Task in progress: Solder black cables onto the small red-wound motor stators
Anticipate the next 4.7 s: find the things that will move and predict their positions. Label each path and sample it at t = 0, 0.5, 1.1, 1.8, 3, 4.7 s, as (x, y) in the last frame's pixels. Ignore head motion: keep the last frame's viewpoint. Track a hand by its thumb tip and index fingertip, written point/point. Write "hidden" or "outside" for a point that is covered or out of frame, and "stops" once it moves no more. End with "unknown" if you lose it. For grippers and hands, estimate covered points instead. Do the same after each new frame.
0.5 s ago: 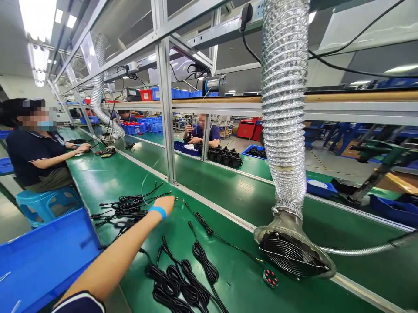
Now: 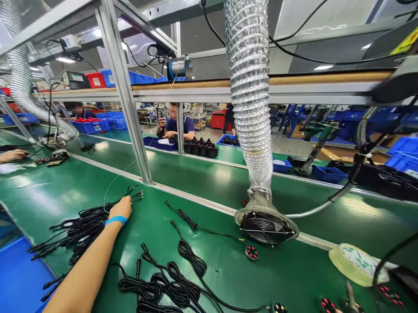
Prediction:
bundled black cable: (193, 258) (193, 258) (192, 256) (198, 255) (187, 246) (189, 235)
bundled black cable: (187, 219) (187, 219) (187, 219) (187, 219) (187, 219) (198, 223)
thin silver solder wire: (111, 184) (148, 192) (210, 204) (214, 215) (217, 208) (216, 197)

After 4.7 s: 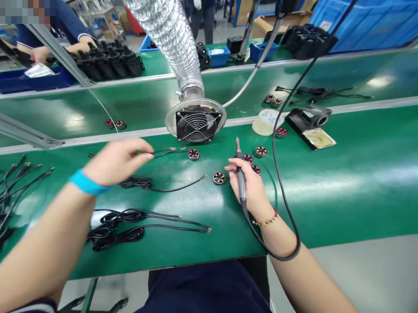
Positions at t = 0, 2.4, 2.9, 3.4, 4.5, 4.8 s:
grey soldering iron: (241, 181) hidden hidden hidden (231, 186) (231, 185)
bundled black cable: (137, 183) (137, 183) (137, 183) (137, 183) (143, 176) (144, 175)
thin silver solder wire: (104, 110) hidden outside hidden (148, 142) (147, 142)

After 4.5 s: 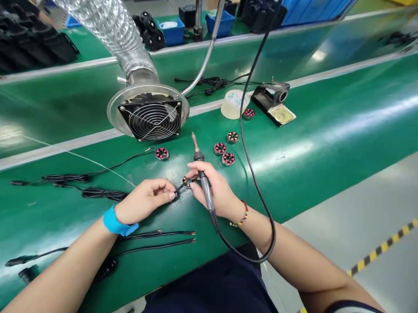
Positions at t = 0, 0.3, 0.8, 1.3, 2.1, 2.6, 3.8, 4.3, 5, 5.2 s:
grey soldering iron: (205, 184) (204, 184) (204, 185) (202, 190) (203, 186) (229, 189) (216, 193) (196, 190) (193, 190) (198, 188)
thin silver solder wire: (82, 156) (81, 156) (77, 152) (69, 152) (79, 170) (99, 173) (109, 176) (101, 174) (82, 171) (83, 163)
left hand: (178, 196)/(173, 199) (177, 195)/(175, 200) (175, 182)/(174, 187) (184, 192)/(179, 198) (176, 184)/(174, 190) (175, 182)/(173, 188) (174, 181)/(173, 187) (173, 181)/(172, 186) (174, 185)/(171, 186) (179, 190)/(176, 190)
right hand: (192, 184)/(185, 168) (189, 184)/(187, 168) (185, 186)/(187, 167) (185, 192)/(183, 177) (194, 182)/(186, 167) (204, 183)/(200, 180) (192, 185)/(186, 177) (183, 186)/(173, 173) (183, 187)/(172, 175) (184, 185)/(175, 170)

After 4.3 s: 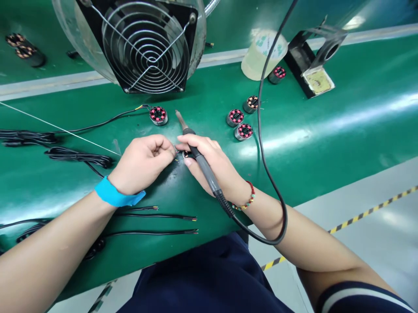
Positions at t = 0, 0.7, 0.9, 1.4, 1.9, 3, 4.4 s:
grey soldering iron: (204, 165) (200, 165) (206, 163) (233, 162) (275, 175) (230, 172) (207, 163)
copper-wound motor stator: (187, 156) (183, 156) (185, 156) (192, 157) (198, 158) (194, 159) hidden
thin silver solder wire: (60, 129) (9, 113) outside (39, 117) (75, 139) (85, 143) (58, 130)
left hand: (174, 151)/(172, 158) (175, 157)/(171, 158) (182, 164)/(177, 163) (173, 161)/(173, 165) (179, 162)/(177, 166) (177, 161)/(178, 164) (176, 156)/(175, 158)
right hand: (187, 159)/(175, 140) (186, 160)/(173, 142) (188, 157)/(178, 136) (206, 148)/(197, 126) (227, 162)/(215, 165) (199, 157)/(188, 137) (192, 152)/(182, 130)

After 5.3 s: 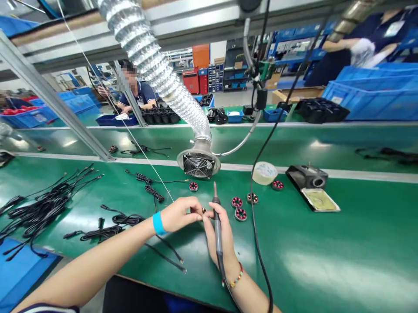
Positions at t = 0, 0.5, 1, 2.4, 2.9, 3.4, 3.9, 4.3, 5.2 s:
grey soldering iron: (217, 230) (224, 213) (224, 207) hidden (209, 224) (206, 221) (203, 220) (216, 226) (221, 233)
thin silver solder wire: (134, 139) (157, 142) (147, 136) hidden (148, 158) (161, 174) (159, 178) (161, 180) (165, 185)
left hand: (203, 218)/(199, 219) (156, 148)/(154, 145) (155, 149)/(154, 148) (109, 172)/(109, 174) (198, 212)/(196, 218) (192, 211)/(189, 212) stops
right hand: (207, 216)/(207, 204) (211, 203)/(216, 199) (213, 199)/(218, 198) unknown

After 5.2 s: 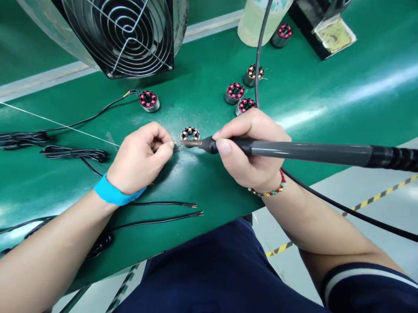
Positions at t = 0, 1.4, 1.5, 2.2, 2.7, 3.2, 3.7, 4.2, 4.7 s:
grey soldering iron: (274, 150) (230, 148) (216, 150) (200, 146) (200, 149) (205, 149) (205, 147) (223, 148) (279, 149)
thin silver solder wire: (60, 124) (76, 134) (74, 133) (56, 126) (38, 120) (39, 94) (48, 112) (53, 111) (66, 118)
left hand: (170, 143)/(169, 147) (170, 145)/(171, 145) (169, 144)/(171, 145) (170, 144)/(170, 145) (170, 142)/(169, 143) (174, 146)/(176, 153) (171, 144)/(174, 150) stops
right hand: (222, 138)/(217, 145) (198, 131)/(182, 110) (192, 135)/(178, 121) (187, 139)/(169, 121) (184, 143)/(168, 127) (188, 143)/(171, 119) (188, 141)/(173, 120) (197, 132)/(180, 111) (226, 139)/(217, 142)

